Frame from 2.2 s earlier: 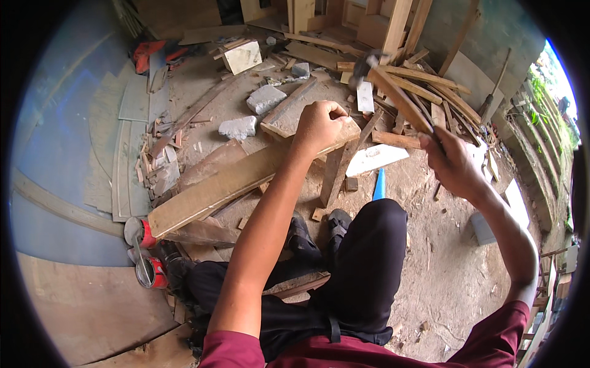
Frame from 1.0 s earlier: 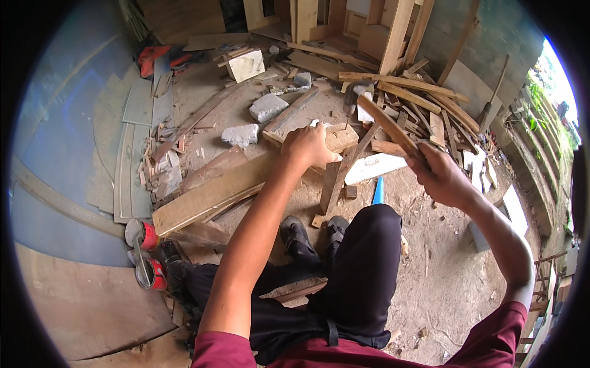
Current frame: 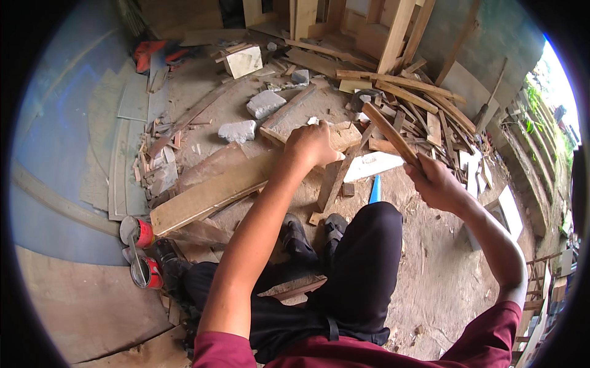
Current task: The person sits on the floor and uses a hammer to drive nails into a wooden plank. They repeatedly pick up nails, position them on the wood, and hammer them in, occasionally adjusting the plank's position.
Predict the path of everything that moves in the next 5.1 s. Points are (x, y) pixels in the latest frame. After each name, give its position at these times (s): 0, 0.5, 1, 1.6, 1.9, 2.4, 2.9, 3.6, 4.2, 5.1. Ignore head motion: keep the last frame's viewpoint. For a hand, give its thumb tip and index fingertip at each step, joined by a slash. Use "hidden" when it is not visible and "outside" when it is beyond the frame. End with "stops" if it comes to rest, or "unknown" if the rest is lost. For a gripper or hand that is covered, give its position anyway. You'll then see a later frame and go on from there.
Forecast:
claw hammer with wooden handle: (389, 133) (391, 122) (444, 88) (406, 116) (375, 141) (414, 94) (390, 125) (420, 110) (439, 86) (467, 72)
right hand: (408, 167)/(417, 173) (411, 160)/(414, 168) (430, 139)/(427, 143) (417, 154)/(416, 161) (393, 182)/(401, 188) (435, 129)/(421, 157) (413, 159)/(413, 187) (436, 144)/(428, 171) (445, 133)/(427, 154) (470, 122)/(443, 146)

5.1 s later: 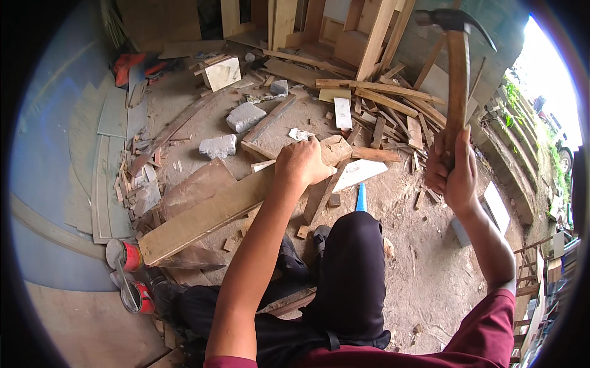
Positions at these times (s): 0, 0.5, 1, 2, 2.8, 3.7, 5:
claw hammer with wooden handle: (458, 83) (395, 136) (471, 93) (418, 126) (454, 82) (422, 92) (378, 167)
right hand: (461, 132)/(435, 156) (414, 166)/(409, 195) (460, 142)/(435, 157) (415, 163)/(410, 186) (462, 115)/(436, 138) (451, 120)/(433, 156) (403, 190)/(402, 217)

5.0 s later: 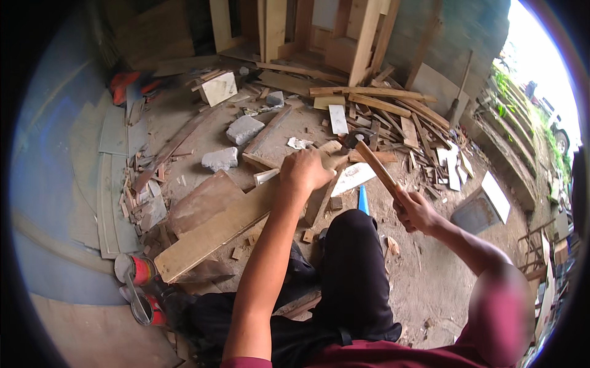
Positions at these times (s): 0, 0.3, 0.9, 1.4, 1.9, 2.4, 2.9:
claw hammer with wooden handle: (374, 166) (386, 143) (374, 160) (374, 156) (374, 164) (369, 205) (362, 210)
wooden plank bench with legs: (242, 213) (244, 215) (241, 214) (246, 212) (236, 191) (220, 157) (203, 162)
left hand: (337, 175)/(312, 160) (332, 175)/(312, 161) (331, 175)/(310, 162) (332, 172)/(309, 157) (310, 173)/(285, 142) (197, 181)/(189, 158) (189, 178)/(182, 161)
right hand: (399, 185)/(400, 211) (401, 175)/(398, 199) (394, 184)/(398, 206) (399, 176)/(406, 201) (381, 190)/(377, 210) (378, 219)/(365, 237) (376, 218)/(361, 234)

